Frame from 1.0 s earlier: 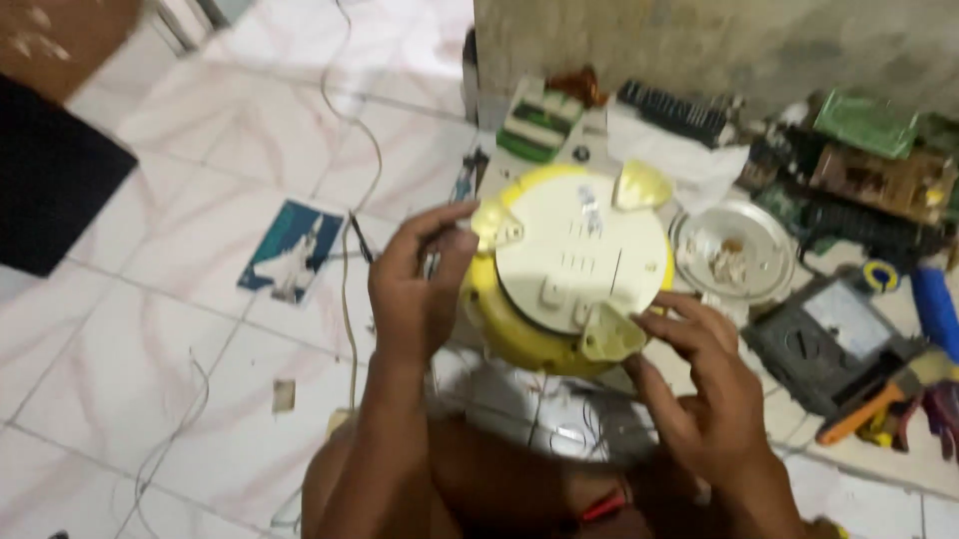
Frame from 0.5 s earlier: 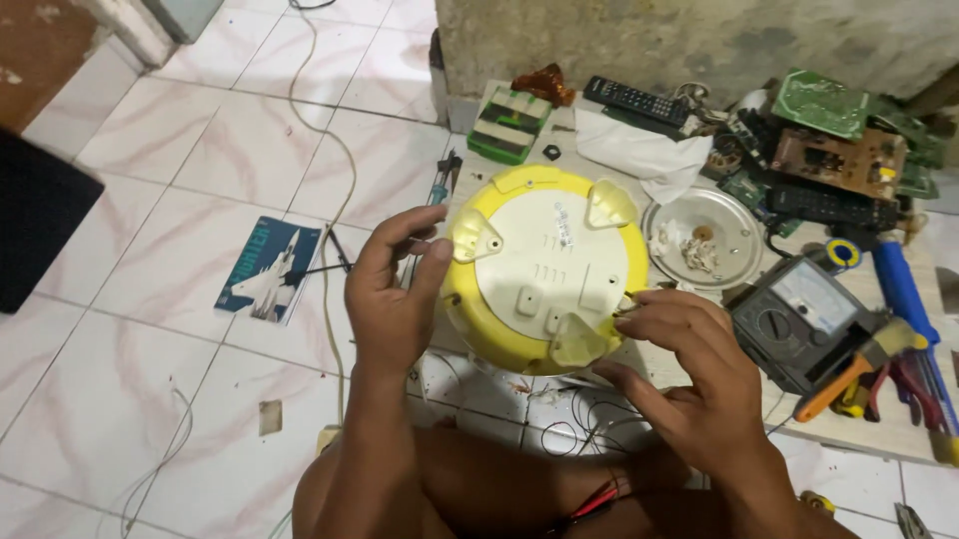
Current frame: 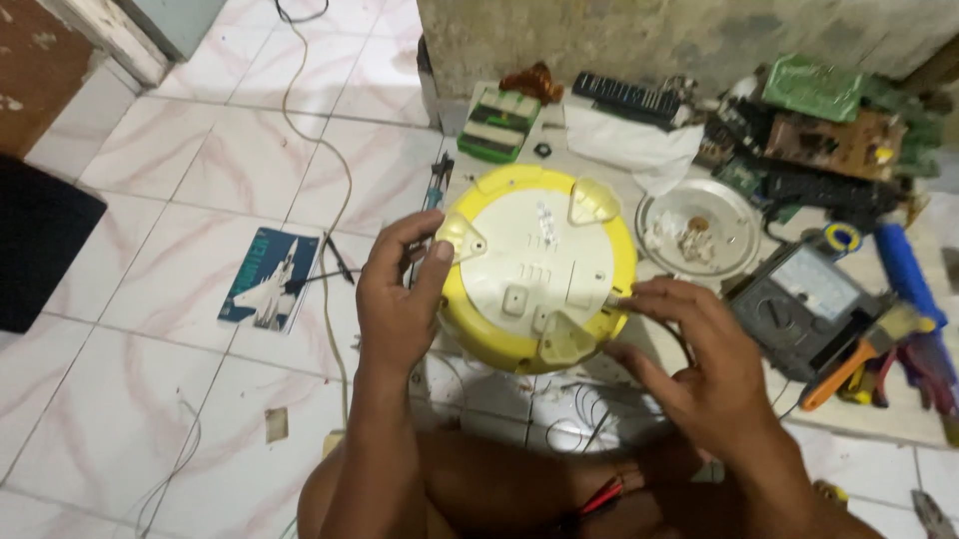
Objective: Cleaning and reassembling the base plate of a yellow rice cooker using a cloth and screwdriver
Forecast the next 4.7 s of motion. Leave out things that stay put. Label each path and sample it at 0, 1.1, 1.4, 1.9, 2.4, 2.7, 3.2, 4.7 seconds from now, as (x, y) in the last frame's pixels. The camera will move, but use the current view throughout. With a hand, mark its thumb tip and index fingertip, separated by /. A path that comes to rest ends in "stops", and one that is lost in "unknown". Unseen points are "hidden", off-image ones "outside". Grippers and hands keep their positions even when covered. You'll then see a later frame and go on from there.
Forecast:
cream round base plate with three feet: (536, 262) (536, 260) (537, 252) (533, 259) (526, 235) (380, 171) (371, 166) (600, 320)
left hand: (442, 247)/(437, 216) (471, 263)/(455, 207) (471, 259)/(453, 211) (471, 269)/(451, 222) (446, 270)/(404, 228) (318, 250)/(258, 233) (310, 254)/(242, 241) (519, 389)/(484, 290)
right hand: (624, 345)/(630, 301) (570, 362)/(595, 322) (592, 345)/(609, 304) (580, 356)/(597, 317) (610, 350)/(642, 295) (732, 289)/(738, 290) (727, 295)/(738, 300) (693, 351)/(727, 281)

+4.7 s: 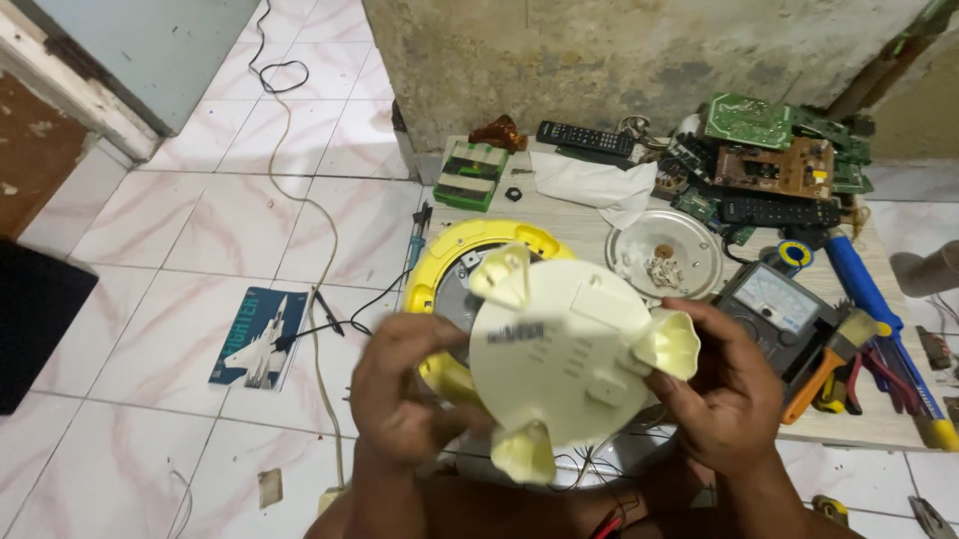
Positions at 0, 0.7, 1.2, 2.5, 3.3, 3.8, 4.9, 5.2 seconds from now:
cream round base plate with three feet: (563, 353) (521, 349) (498, 306) (491, 310) (508, 309) (538, 360) (531, 334) (526, 324)
yellow rice cooker body: (491, 314) (491, 314) (491, 314) (497, 314) (507, 314) (532, 348) (526, 325) (524, 318)
left hand: (489, 426)/(450, 336) (446, 368)/(414, 313) (439, 323)/(410, 270) (423, 296)/(405, 257) (446, 308)/(426, 254) (484, 361)/(464, 272) (476, 331)/(461, 263) (468, 317)/(459, 268)
right hand: (656, 375)/(680, 307) (656, 358)/(667, 297) (622, 357)/(625, 323) (546, 421)/(560, 339) (571, 376)/(612, 278) (583, 455)/(611, 290) (585, 428)/(615, 282) (580, 416)/(613, 286)

